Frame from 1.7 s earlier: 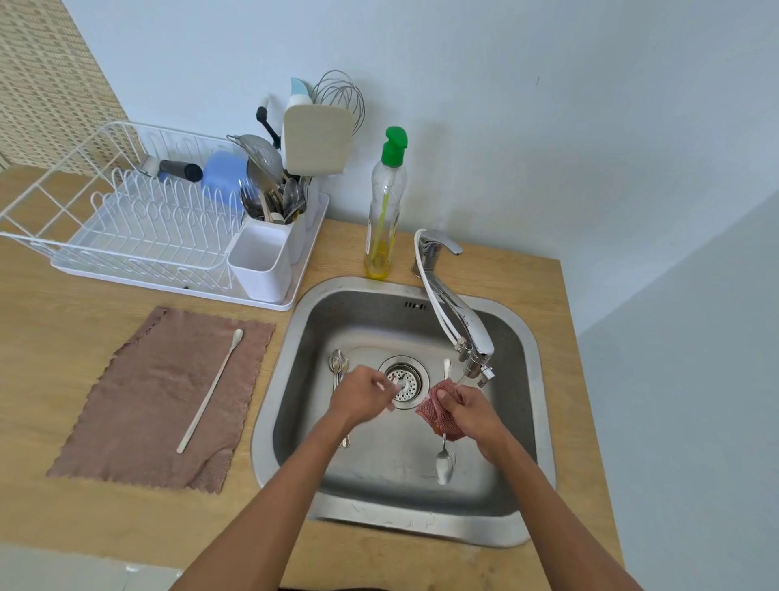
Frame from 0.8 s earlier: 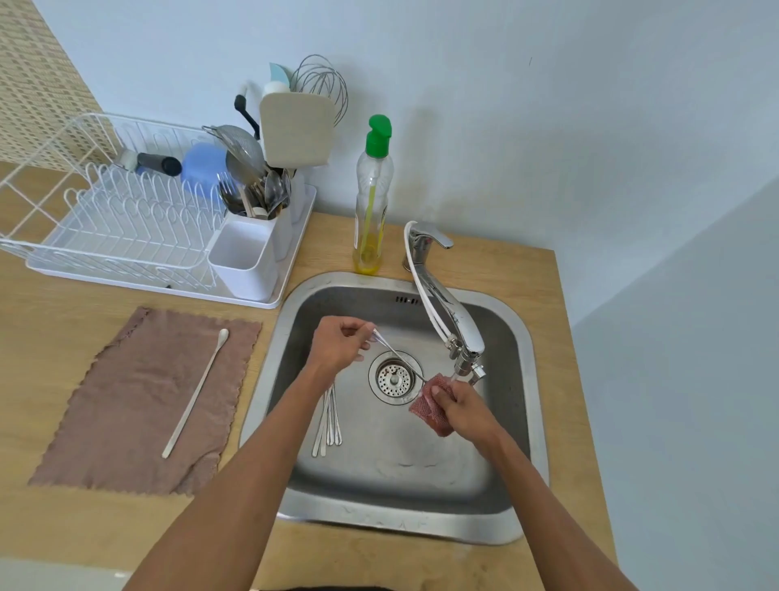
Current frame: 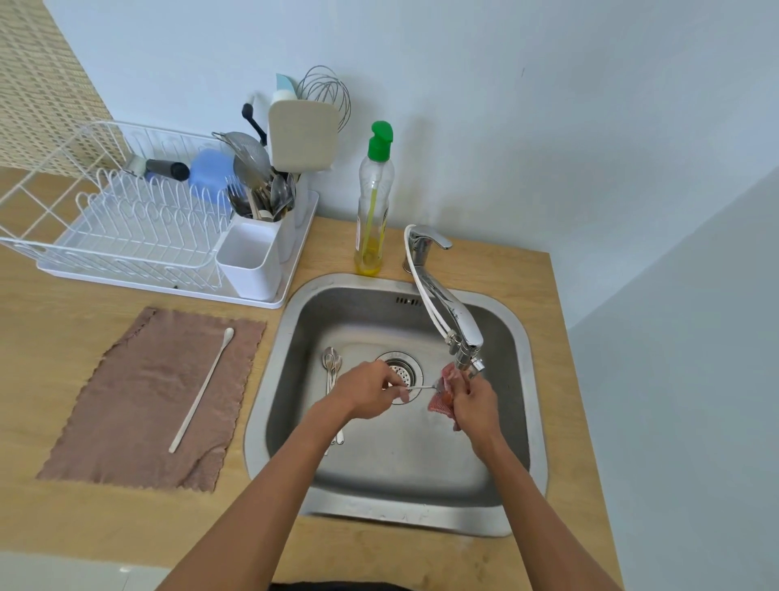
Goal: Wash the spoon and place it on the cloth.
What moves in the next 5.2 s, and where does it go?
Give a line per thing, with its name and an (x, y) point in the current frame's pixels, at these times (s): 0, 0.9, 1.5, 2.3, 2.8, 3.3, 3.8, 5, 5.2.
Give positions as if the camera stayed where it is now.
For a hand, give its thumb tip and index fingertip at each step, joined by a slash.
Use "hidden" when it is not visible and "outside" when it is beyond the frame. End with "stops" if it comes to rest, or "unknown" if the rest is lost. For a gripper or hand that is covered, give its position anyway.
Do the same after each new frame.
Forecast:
pink dish sponge: (444, 396) (440, 392) (445, 394) (516, 400) (449, 394) (437, 390) (443, 398) (442, 400) (443, 407)
long metal spoon with wide bowl: (420, 388) (406, 383) (413, 384) (482, 381) (425, 387) (412, 382) stops
left hand: (403, 387)/(408, 398) (400, 384)/(402, 386) (397, 386)/(401, 388) (475, 370)/(441, 395) (412, 379)/(409, 397) (398, 376)/(396, 388) (403, 378)/(399, 388) stops
right hand: (458, 372)/(445, 384) (434, 383)/(433, 383) (448, 377)/(450, 387) (522, 375)/(520, 389) (451, 377)/(447, 384) (442, 377)/(437, 379) (442, 382)/(437, 388) (449, 386)/(440, 384) (443, 389)/(436, 398)

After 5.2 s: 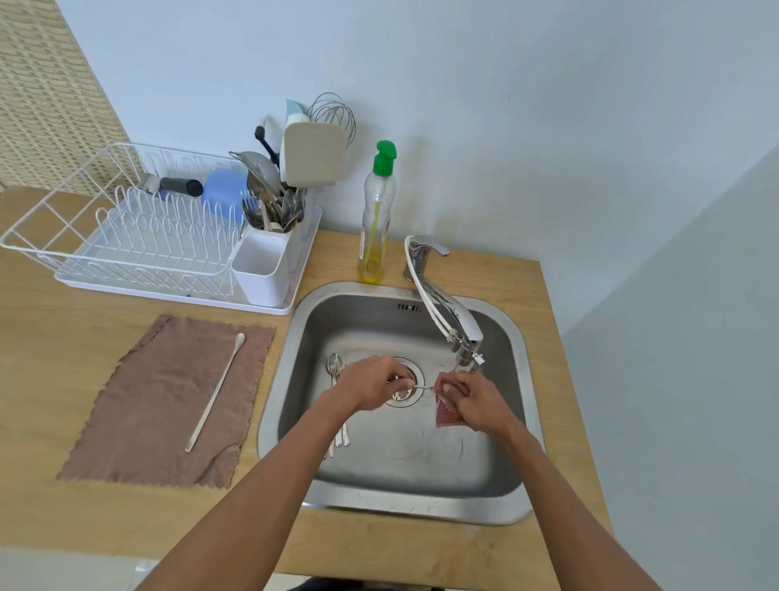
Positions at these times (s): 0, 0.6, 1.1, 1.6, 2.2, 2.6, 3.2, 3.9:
pink dish sponge: (447, 403) (447, 400) (433, 414) (399, 407) (391, 402) (408, 402) (435, 407) (437, 416)
long metal spoon with wide bowl: (419, 388) (420, 387) (366, 390) (275, 390) (204, 375) (216, 362) (200, 385) (200, 385)
left hand: (412, 379)/(405, 391) (414, 382)/(417, 383) (359, 397)/(359, 402) (273, 399)/(278, 402) (199, 374)/(198, 380) (229, 354)/(226, 363) (326, 409)/(322, 404) (326, 414)/(324, 407)
right hand: (446, 387)/(440, 395) (459, 376)/(449, 384) (439, 394)/(436, 405) (403, 385)/(396, 393) (375, 386)/(388, 386) (412, 387)/(410, 385) (448, 396)/(437, 386) (451, 409)/(441, 403)

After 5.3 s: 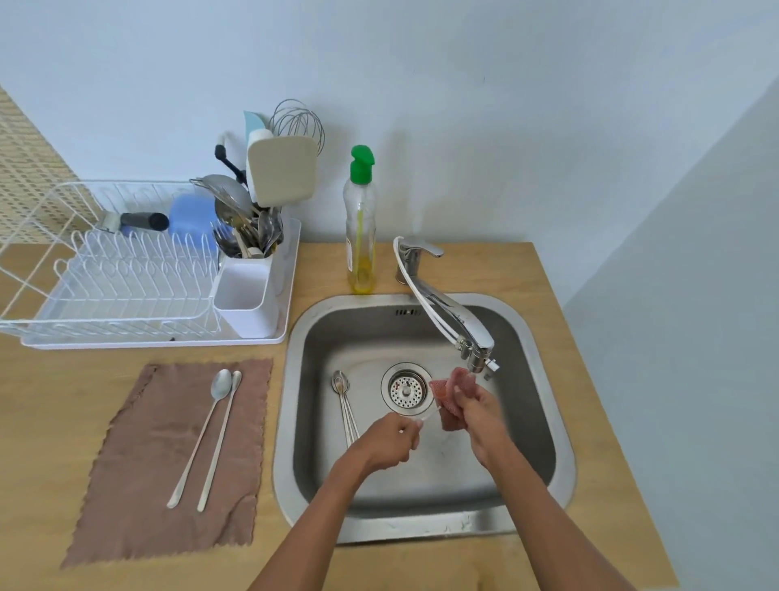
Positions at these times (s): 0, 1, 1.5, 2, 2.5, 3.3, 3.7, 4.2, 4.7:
pink dish sponge: (450, 398) (446, 409) (461, 407) (459, 399) (463, 398) stops
long slim metal spoon: (426, 414) (418, 418) (428, 421) (426, 417) (432, 410) (428, 402) (431, 399) stops
left hand: (420, 419)/(413, 448) (408, 421)/(389, 446) (419, 422)/(402, 448) (417, 417)/(401, 446) (420, 410)/(406, 439) (419, 400)/(405, 430) stops
right hand: (452, 387)/(442, 385) (441, 408)/(441, 404) (459, 402)/(456, 399) (453, 401)/(454, 396) (460, 396)/(463, 397) (460, 386)/(461, 390) (461, 377)/(467, 388) (466, 380)/(470, 391) (468, 384)/(467, 396)

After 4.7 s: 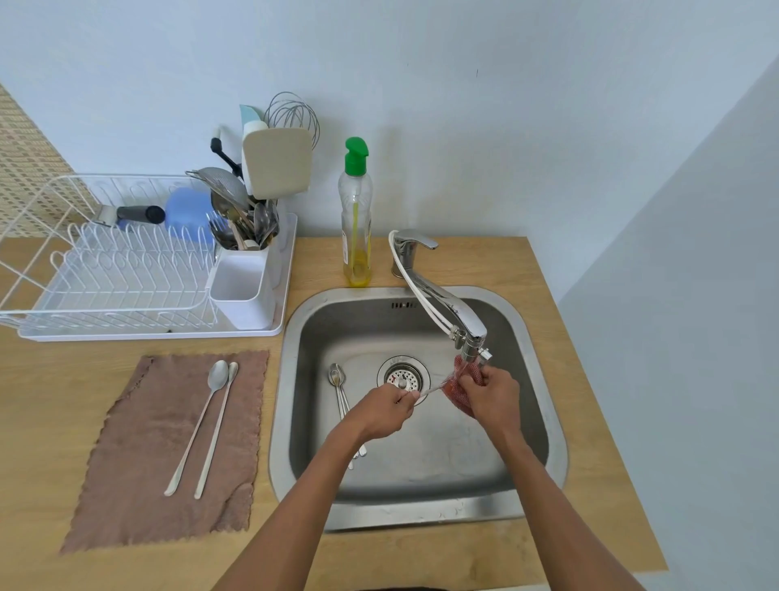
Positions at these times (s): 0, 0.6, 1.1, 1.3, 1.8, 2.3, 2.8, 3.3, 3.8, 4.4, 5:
long slim metal spoon: (428, 391) (421, 392) (424, 399) (423, 397) (435, 406) (464, 413) (453, 414) (454, 411) (455, 414) (448, 413) (444, 410)
left hand: (416, 391)/(400, 417) (408, 391)/(390, 415) (415, 399)/(396, 422) (412, 398)/(395, 422) (424, 413)/(427, 442) (459, 429)/(467, 459) (451, 426)/(465, 457) (454, 424)/(467, 452) (455, 428)/(468, 457) (448, 424)/(459, 454) (441, 418)/(452, 446)
right hand: (461, 374)/(461, 386) (451, 375)/(450, 378) (459, 378)/(462, 392) (456, 377)/(456, 388) (457, 374)/(446, 380) (476, 368)/(463, 375) (451, 368)/(442, 380) (450, 365)/(443, 375) (452, 373)/(440, 381) stops

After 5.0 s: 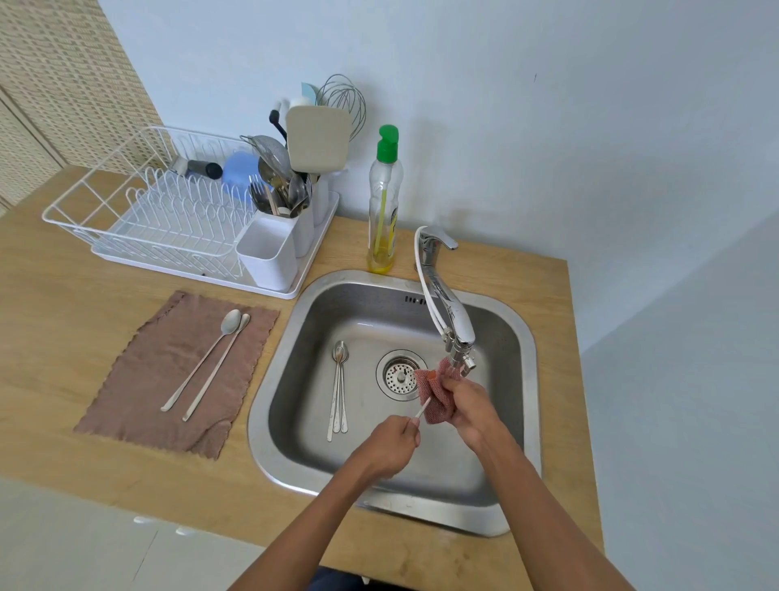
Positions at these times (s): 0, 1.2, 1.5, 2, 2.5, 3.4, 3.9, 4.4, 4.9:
pink dish sponge: (435, 391) (437, 390) (437, 392) (440, 392) (446, 387) (449, 400) (451, 397) (444, 397) (458, 391)
long slim metal spoon: (422, 408) (427, 410) (425, 414) (429, 413) (436, 422) (466, 434) (474, 423) (437, 387) (409, 368)
left hand: (414, 414)/(416, 443) (417, 422)/(419, 452) (413, 423)/(415, 453) (421, 422)/(423, 453) (420, 453)/(436, 471) (406, 365)/(416, 381) (439, 361)/(438, 365) (400, 344)/(401, 350) (366, 365)/(372, 365)
right hand: (438, 379)/(427, 377) (443, 376)/(428, 376) (441, 390)/(431, 380) (445, 386)/(434, 378) (453, 373)/(445, 370) (453, 389)/(446, 404) (453, 388)/(447, 395) (442, 391)/(440, 401) (466, 373)/(457, 374)

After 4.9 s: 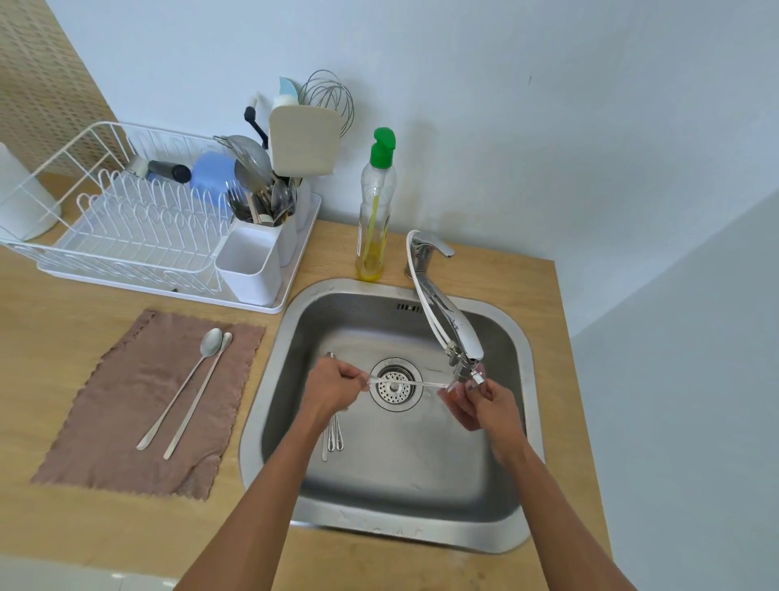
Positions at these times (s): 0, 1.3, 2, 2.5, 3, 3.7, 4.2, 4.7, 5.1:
pink dish sponge: (460, 403) (446, 398) (449, 415) (458, 421) (450, 409) (431, 402) (490, 389) (502, 401) (435, 398)
long slim metal spoon: (409, 383) (416, 424) (462, 434) (421, 374) (413, 381) (386, 378) (442, 392) (469, 401) (371, 407)
left hand: (363, 382)/(371, 382) (385, 458)/(383, 455) (430, 356)/(426, 363) (391, 340)/(384, 342) (370, 361)/(368, 361) (342, 359)/(341, 360) (414, 388)/(407, 399) (444, 398)/(444, 406) (358, 406)/(360, 417)
right hand: (467, 383)/(458, 385) (455, 384)/(449, 379) (446, 400)/(444, 415) (454, 410)/(458, 425) (465, 402)/(457, 407) (432, 391)/(435, 403) (494, 387)/(493, 400) (506, 395)/(502, 404) (442, 388)/(437, 396)

